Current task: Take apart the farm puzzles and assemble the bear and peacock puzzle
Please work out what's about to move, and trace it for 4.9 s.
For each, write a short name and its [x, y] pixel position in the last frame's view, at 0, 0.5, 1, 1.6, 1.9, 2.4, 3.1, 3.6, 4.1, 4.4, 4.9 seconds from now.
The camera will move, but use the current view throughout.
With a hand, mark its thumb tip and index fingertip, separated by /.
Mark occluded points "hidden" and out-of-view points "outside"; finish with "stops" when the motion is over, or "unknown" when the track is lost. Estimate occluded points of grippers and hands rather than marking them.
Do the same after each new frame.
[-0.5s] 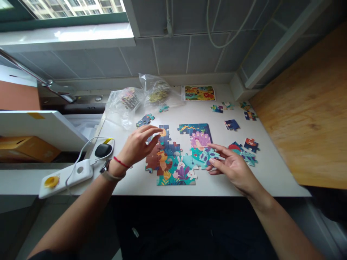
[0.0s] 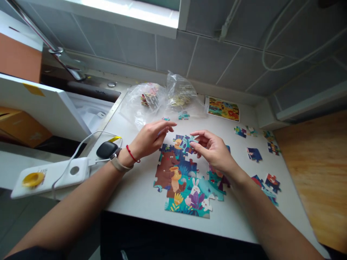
light teal leaf-pattern puzzle piece: [188, 144] [169, 136] [169, 137] [170, 139] [171, 139] [195, 130] hidden hidden [195, 131] stops
dark blue puzzle piece with teal leaves: [166, 122] [166, 122] [166, 122] [166, 122] [166, 122] [166, 122] [168, 122] [179, 128] [204, 148] [207, 150] [209, 147]
dark navy puzzle piece: hidden hidden hidden hidden hidden hidden [159, 127] [159, 126] [159, 130] [160, 127] [177, 134]
left hand: [166, 130]/[176, 127] [158, 131]/[170, 128] [168, 140]/[172, 133] [162, 139]/[171, 133] [163, 134]/[170, 131] [160, 126]/[168, 125] [152, 127]/[164, 116] [158, 127]/[166, 121] [163, 134]/[167, 121] [161, 123]/[164, 114] [173, 131]/[173, 122]
right hand: [190, 143]/[189, 134] [172, 136]/[169, 130] [176, 142]/[173, 136] [174, 143]/[173, 134] [174, 145]/[173, 136] [198, 133]/[201, 125] [168, 129]/[162, 118] [182, 127]/[185, 118] [210, 147]/[209, 142] [210, 148]/[207, 143] [210, 148]/[205, 142]

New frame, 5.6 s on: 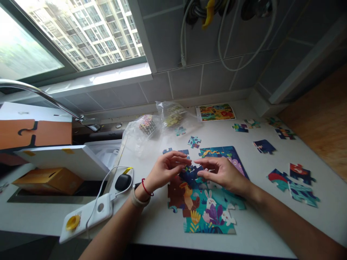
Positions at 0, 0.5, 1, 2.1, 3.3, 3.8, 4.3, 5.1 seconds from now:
dark blue puzzle piece with teal leaves: [200, 170] [197, 172] [234, 139] [238, 140] stops
dark navy puzzle piece: [188, 174] [193, 178] [226, 139] [232, 139] stops
blue and teal edge puzzle piece: [168, 152] [168, 152] [168, 154] [204, 151] [197, 150] stops
left hand: [186, 167]/[186, 158] [184, 161]/[185, 157] [164, 159]/[168, 146] [206, 153]/[206, 136] [195, 147]/[200, 142] [192, 150]/[199, 147] [197, 160]/[200, 153] [193, 158]/[197, 148]
right hand: [197, 172]/[193, 163] [197, 173]/[195, 168] [231, 136]/[231, 129] [210, 153]/[208, 151] [211, 150]/[209, 148] stops

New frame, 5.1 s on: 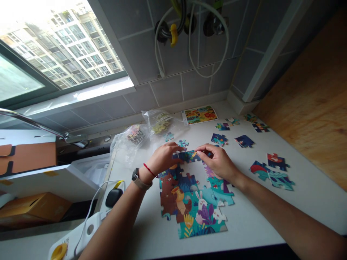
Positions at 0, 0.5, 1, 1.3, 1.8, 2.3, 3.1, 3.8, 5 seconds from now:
left hand: [182, 162]/[185, 152] [176, 165]/[181, 159] [175, 170]/[179, 158] [181, 178]/[181, 160] [161, 165]/[164, 164] [167, 164]/[174, 157] [174, 168]/[175, 164] [177, 164]/[183, 160] [184, 167]/[190, 162]
right hand: [197, 152]/[194, 153] [196, 154]/[193, 155] [194, 159]/[188, 157] [193, 165]/[186, 160] [193, 165]/[186, 160] [193, 166]/[187, 160] [193, 166]/[187, 160] [193, 164]/[189, 162] [212, 151]/[201, 152]

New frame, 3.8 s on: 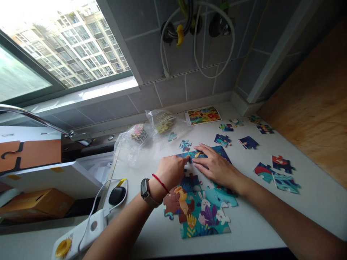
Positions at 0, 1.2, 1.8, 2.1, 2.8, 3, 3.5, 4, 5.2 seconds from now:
green and purple puzzle piece: [226, 127] [226, 127] [226, 127] [225, 128] [228, 127] [243, 171] [242, 202] stops
left hand: [180, 164]/[186, 160] [187, 167]/[193, 163] [168, 139]/[175, 135] [169, 140]/[177, 135] [190, 164]/[197, 166] [211, 186]/[214, 175] [229, 222]/[230, 177] [235, 225]/[234, 184] [231, 223]/[235, 190]
right hand: [196, 164]/[192, 162] [215, 152]/[204, 153] [228, 137]/[233, 127] [230, 130]/[227, 123] [228, 125]/[230, 123] [236, 163]/[232, 152] [254, 209]/[243, 193] [253, 205]/[241, 189] [257, 166]/[250, 162]

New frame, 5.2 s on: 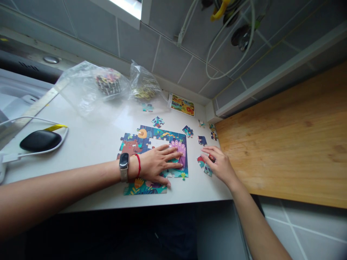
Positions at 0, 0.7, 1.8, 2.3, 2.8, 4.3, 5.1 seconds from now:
navy puzzle piece with red patch: [202, 140] [205, 141] [199, 140] [124, 140] [121, 138] [112, 139] [115, 134]
left hand: [170, 187]/[183, 166] [173, 176]/[182, 163] [164, 150]/[168, 151] [123, 110]/[133, 111] [120, 140]/[121, 130] [105, 142]/[116, 138] [104, 138]/[116, 135]
right hand: [203, 155]/[200, 152] [202, 145]/[204, 139] [198, 136]/[199, 137] [124, 138]/[122, 135] [147, 149]/[140, 145] [146, 157]/[136, 150] [146, 157]/[136, 150]

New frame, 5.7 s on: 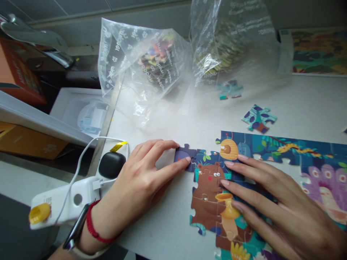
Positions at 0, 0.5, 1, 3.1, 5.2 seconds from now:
left hand: [170, 166]/[188, 160] [170, 165]/[189, 159] [169, 165]/[185, 160] [170, 149]/[181, 150] outside
right hand: [244, 200]/[223, 186] [245, 200]/[224, 187] [244, 200]/[224, 187] [240, 213]/[226, 186] [283, 204]/[274, 224]

